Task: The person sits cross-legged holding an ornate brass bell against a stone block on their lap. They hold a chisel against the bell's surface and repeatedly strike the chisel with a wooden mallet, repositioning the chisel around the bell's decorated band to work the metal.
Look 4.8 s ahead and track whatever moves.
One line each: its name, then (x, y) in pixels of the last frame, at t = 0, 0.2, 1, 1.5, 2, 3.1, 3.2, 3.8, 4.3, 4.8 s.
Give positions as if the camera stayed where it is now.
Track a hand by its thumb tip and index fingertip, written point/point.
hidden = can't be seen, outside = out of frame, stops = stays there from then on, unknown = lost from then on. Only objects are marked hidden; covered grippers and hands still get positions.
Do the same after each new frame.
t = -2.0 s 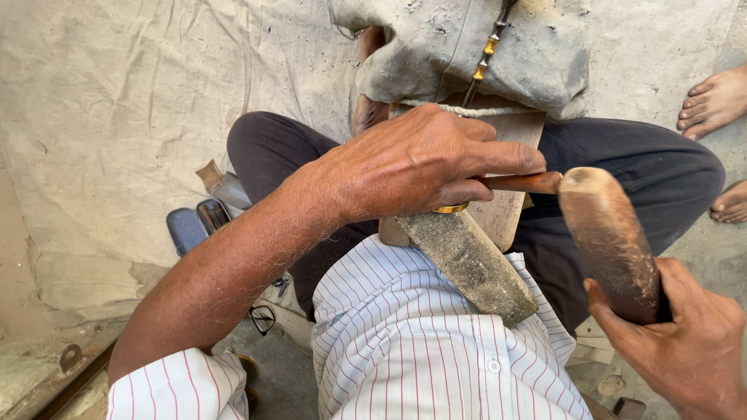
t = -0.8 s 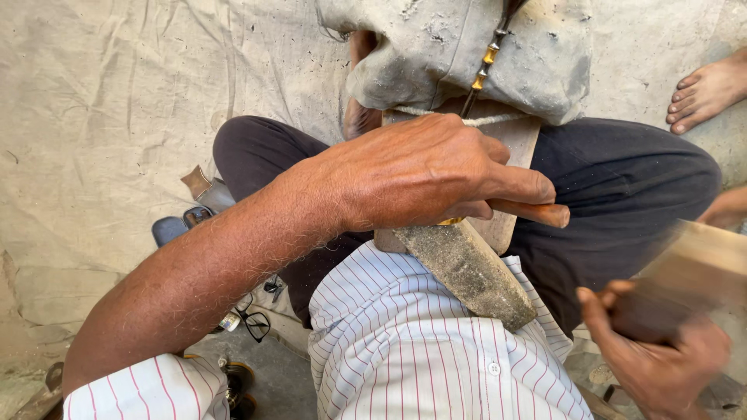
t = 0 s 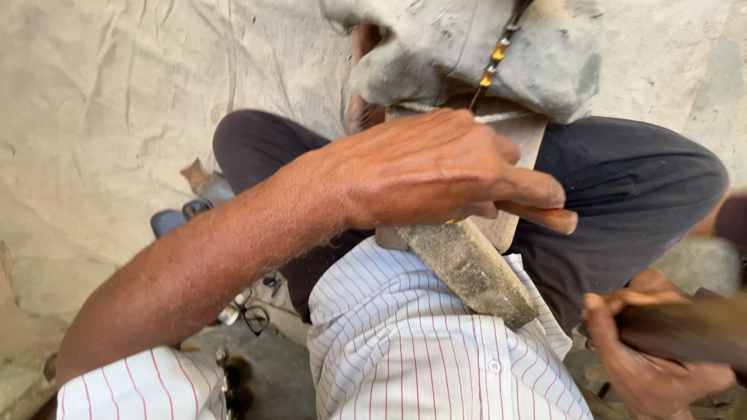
wooden mallet: (683, 330) (603, 273) (582, 264) (651, 262) (679, 243) (575, 152) (620, 104) (690, 78) (623, 95) (583, 134)
wooden-handled chisel: (519, 211) (514, 215) (508, 212) (484, 166) (496, 179) (441, 173) (445, 169) (443, 165) (445, 164) (450, 176)
left hand: (500, 222)/(555, 210) (498, 223)/(551, 208) (494, 221)/(551, 207) (477, 191)/(505, 138) (476, 201)/(520, 153) (455, 184)/(448, 160) (454, 184)/(446, 156) (453, 185)/(448, 142) (456, 182)/(447, 146) (453, 188)/(445, 163)
right hand: (585, 296)/(615, 293) (581, 298)/(621, 281) (559, 287)/(584, 282) (595, 255)/(639, 235) (630, 233)/(642, 228) (642, 196)/(665, 168) (645, 185)/(666, 160) (632, 177)/(657, 141) (618, 180)/(646, 142) (619, 186)/(647, 145)

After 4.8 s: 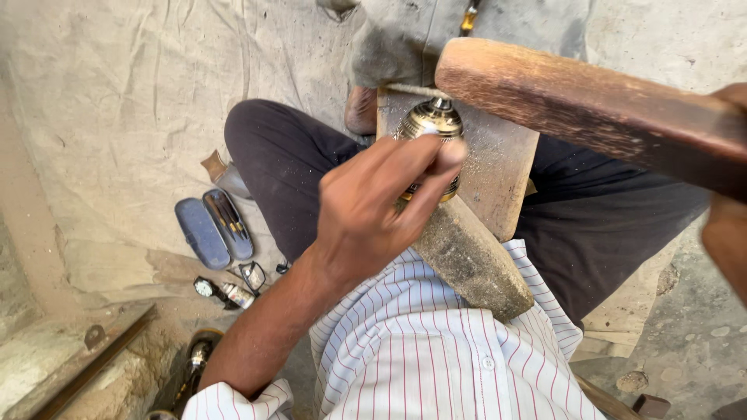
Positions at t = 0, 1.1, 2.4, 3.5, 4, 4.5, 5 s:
wooden mallet: (607, 117) (534, 269) (627, 227) (618, 215) (614, 219) (574, 218) (603, 228)
wooden-handled chisel: (445, 159) (390, 157) (511, 126) (511, 141) (513, 148) (510, 153) (509, 157)
ornate brass bell: (432, 128) (431, 147) (433, 184) stops
left hand: (451, 173)/(437, 144) (398, 181)/(392, 139) (498, 142)/(529, 106) (495, 152)/(526, 116) (496, 158)/(531, 132) (479, 168)/(522, 140) (477, 172)/(536, 142)
right hand: (653, 175)/(687, 128) (450, 181)/(445, 111) (551, 261)/(584, 219) (534, 266)/(551, 258) (528, 267)/(547, 259) (535, 273)/(556, 261) (537, 269)/(554, 265)

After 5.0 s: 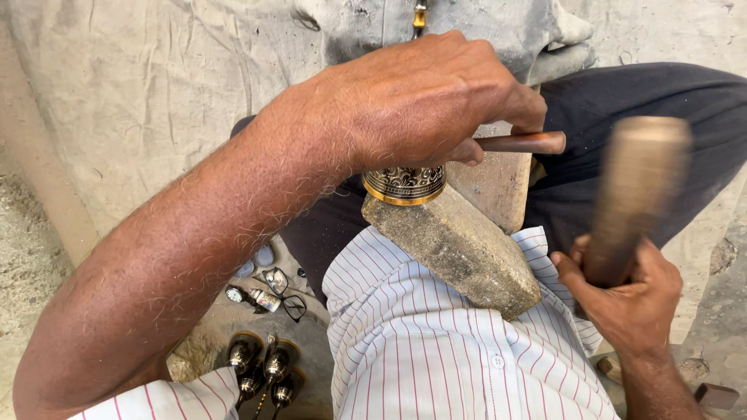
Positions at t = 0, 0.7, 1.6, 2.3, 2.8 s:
wooden mallet: (628, 208) (635, 210) (666, 174) (650, 180) (639, 167)
wooden-handled chisel: (508, 144) (509, 148) (506, 86) (511, 113) (464, 112)
left hand: (477, 163)/(535, 124) (475, 164)/(531, 132) (501, 103)/(500, 73) (558, 107)/(496, 107) (462, 146)/(470, 96)
right hand: (561, 256)/(580, 250) (560, 261)/(581, 251) (573, 226)/(595, 217) (564, 243)/(582, 222) (598, 231)/(621, 196)

